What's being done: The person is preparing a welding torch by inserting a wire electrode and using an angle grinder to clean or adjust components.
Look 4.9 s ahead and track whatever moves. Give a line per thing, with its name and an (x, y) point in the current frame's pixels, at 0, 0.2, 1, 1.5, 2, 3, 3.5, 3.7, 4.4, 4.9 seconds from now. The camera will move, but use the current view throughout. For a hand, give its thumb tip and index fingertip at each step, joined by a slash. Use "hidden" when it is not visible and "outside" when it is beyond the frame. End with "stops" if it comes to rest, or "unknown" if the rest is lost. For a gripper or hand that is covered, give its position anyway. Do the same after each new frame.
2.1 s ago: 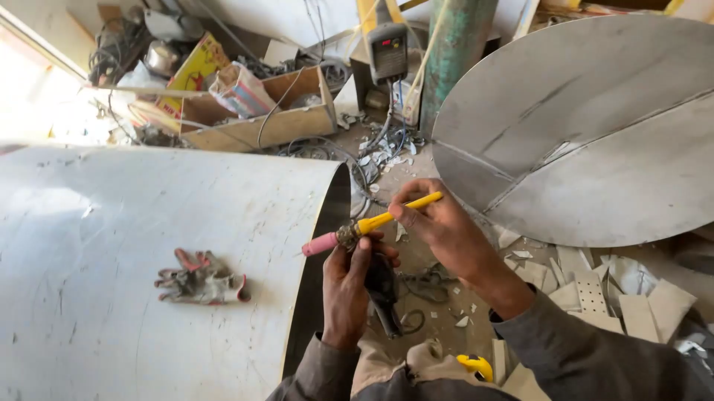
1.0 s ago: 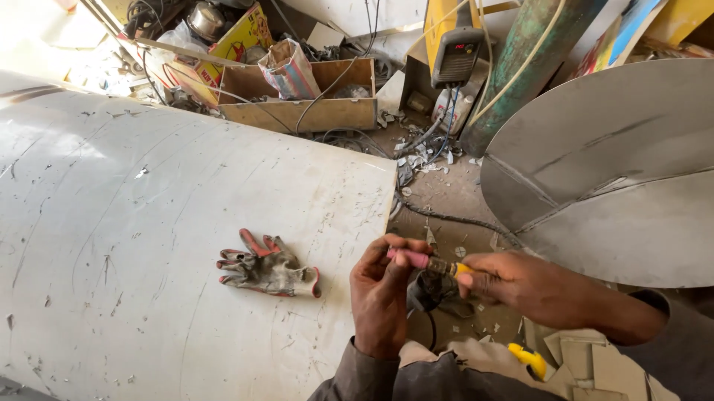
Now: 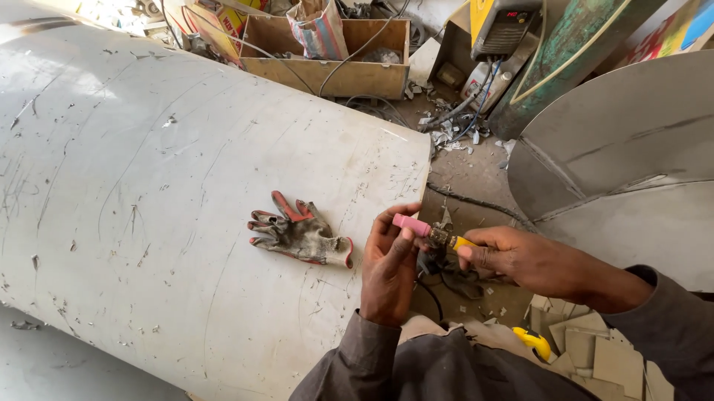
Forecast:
black welding torch with yellow back cap: (435, 254) (435, 253) (444, 240) (453, 238) (458, 241) (470, 240) (474, 236) (480, 235) (482, 244) (491, 249)
pink ceramic torch nozzle: (412, 225) (414, 227) (420, 215) (427, 210) (432, 211) (445, 213) (445, 207) (451, 207) (455, 216) (458, 217)
thin wire electrode: hidden hidden hidden hidden (414, 200) (423, 198) (427, 197) (434, 197) hidden hidden
left hand: (409, 230)/(414, 207) (414, 220)/(410, 224) (419, 210)/(425, 211) (428, 208)/(427, 200) (445, 200)/(439, 211) (445, 216)/(447, 199) (456, 207)/(454, 198) (460, 204)/(459, 203) (464, 206)/(451, 212) (465, 200)/(454, 218)
right hand: (457, 248)/(469, 276) (453, 249)/(468, 276) (462, 238)/(480, 264) (473, 231)/(494, 249) (482, 237)/(498, 256) (495, 232)/(502, 252) (501, 229)/(493, 251) (508, 230)/(508, 254) (509, 238)/(497, 256) (522, 244)/(516, 265)

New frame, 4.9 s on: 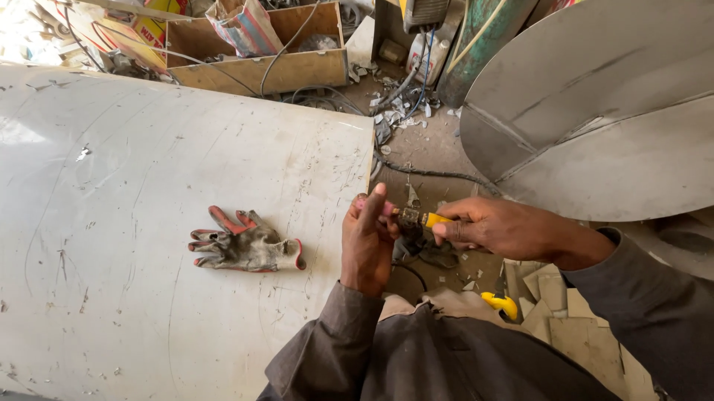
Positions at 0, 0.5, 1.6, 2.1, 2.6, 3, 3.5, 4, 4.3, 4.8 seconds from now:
black welding torch with yellow back cap: (411, 233) (418, 241) (292, 244) (226, 216) (202, 88) (190, 227) (192, 241) stops
pink ceramic torch nozzle: (377, 206) (352, 216) (280, 265) (228, 238) (240, 224) (218, 285) (219, 296) (232, 253) (249, 250) (248, 248)
thin wire electrode: hidden (382, 220) (302, 301) (250, 253) (272, 242) (246, 296) (248, 299) (257, 269) (263, 250) (271, 229)
left hand: (379, 188)/(374, 207) (337, 205)/(352, 219) (278, 236)/(283, 267) (220, 222)/(217, 235) (236, 209)/(238, 212) (204, 273)/(210, 270) (205, 292)/(209, 284) (218, 247)/(225, 240) (234, 244)/(241, 239) (260, 248)/(234, 254)
right hand: (436, 223)/(435, 245) (439, 240)/(458, 258) (248, 215)/(251, 213) (201, 215)/(220, 215) (232, 119)/(238, 116) (202, 222)/(196, 211) (200, 225)/(192, 213) (227, 258)/(232, 261) (270, 250)/(273, 258) (284, 232)/(283, 245)

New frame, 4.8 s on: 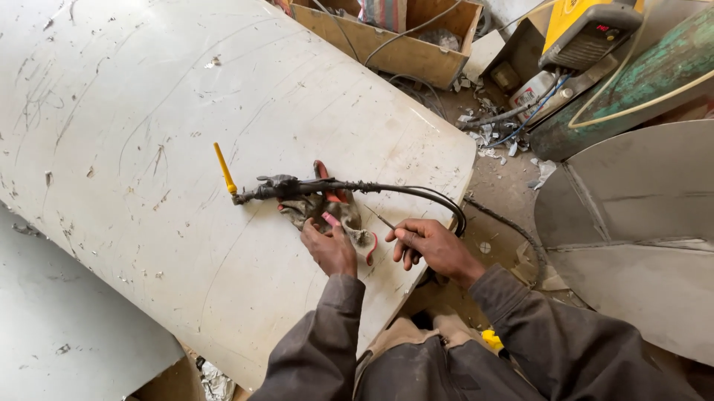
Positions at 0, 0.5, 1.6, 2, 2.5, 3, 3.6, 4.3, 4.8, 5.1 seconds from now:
thin wire electrode: (384, 221) (383, 243) (438, 213) (432, 212) (441, 216) (438, 224) (443, 224) (482, 200) (614, 185) outside
left hand: (341, 224)/(313, 218) (355, 221)/(361, 226) (329, 214)/(320, 213) (351, 196)/(343, 188) (422, 229)/(421, 217) (418, 229)/(414, 233) (345, 215)/(346, 211) (422, 206)/(424, 199) (617, 174)/(612, 175) (651, 117)/(649, 125)
right hand: (397, 230)/(386, 241) (392, 248)/(390, 266) (450, 235)/(439, 238) (442, 235)/(431, 234) (417, 228)/(406, 236) (419, 239)/(409, 249) (427, 234)/(412, 238) (489, 225)/(467, 210) (619, 213)/(612, 207) outside

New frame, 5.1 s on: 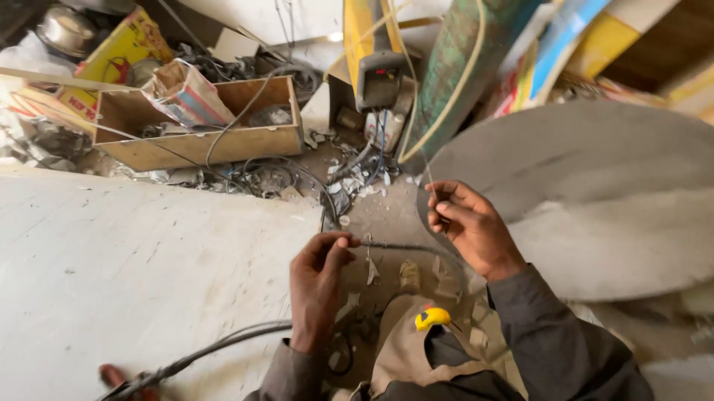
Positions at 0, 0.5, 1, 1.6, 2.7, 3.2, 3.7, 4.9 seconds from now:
thin wire electrode: (431, 180) (486, 66) (515, 59) outside outside outside outside outside
left hand: (343, 239)/(353, 240) (419, 84)/(421, 88) (399, 86)/(402, 85) (229, 66)/(234, 64) outside outside outside outside
right hand: (442, 204)/(428, 191) (485, 70)/(479, 63) (510, 58)/(510, 50) (333, 2)/(324, 4) outside outside outside outside

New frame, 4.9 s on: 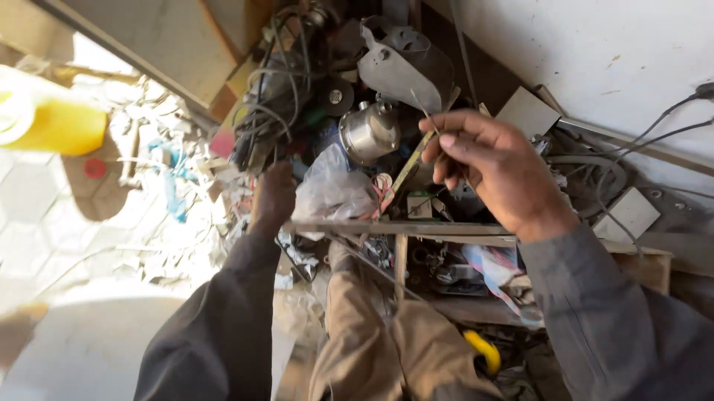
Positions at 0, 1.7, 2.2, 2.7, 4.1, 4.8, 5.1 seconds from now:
thin wire electrode: (427, 116) (395, 253) (374, 214) (385, 261) hidden hidden hidden
green and black angle grinder: hidden (331, 129) (312, 135) (169, 78) (169, 135) (167, 151) (199, 179)
left hand: (288, 179)/(293, 164) (340, 138)/(327, 129) (320, 161)/(323, 153) (189, 107)/(167, 68) (189, 128)/(203, 136) (183, 154)/(189, 153) (217, 189)/(204, 184)
right hand: (444, 142)/(422, 126) (397, 262)/(393, 253) (379, 234)/(367, 234) (395, 266)/(376, 266) (189, 210)/(207, 172) (199, 218)/(215, 190) (235, 146)/(224, 131)

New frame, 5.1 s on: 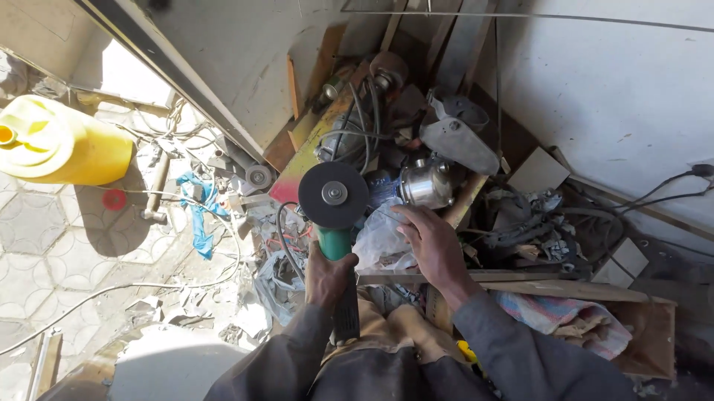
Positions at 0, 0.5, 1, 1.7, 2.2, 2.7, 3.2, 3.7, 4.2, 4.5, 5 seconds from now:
thin wire electrode: hidden (370, 228) (356, 224) (363, 219) (353, 225) (352, 226) (364, 217) (356, 224) (353, 227) (363, 216) (359, 223)
green and black angle grinder: (336, 244) (332, 255) (328, 255) (321, 257) (324, 259) stops
left hand: (362, 257)/(334, 247) (358, 266)/(331, 259) (358, 266)/(330, 260) (344, 265)/(326, 262) (348, 269)/(328, 266) (348, 267)/(328, 266) (346, 265)/(327, 266) (359, 262)/(327, 257) stops
right hand: (402, 226)/(390, 210) (381, 237)/(375, 236) (375, 237)/(365, 233) (372, 230)/(370, 225) (382, 243)/(366, 230) (387, 249)/(364, 229) (378, 230)/(373, 224) (372, 236)/(366, 241) (373, 243)/(361, 239) (380, 228)/(374, 220) (376, 235)/(369, 236)

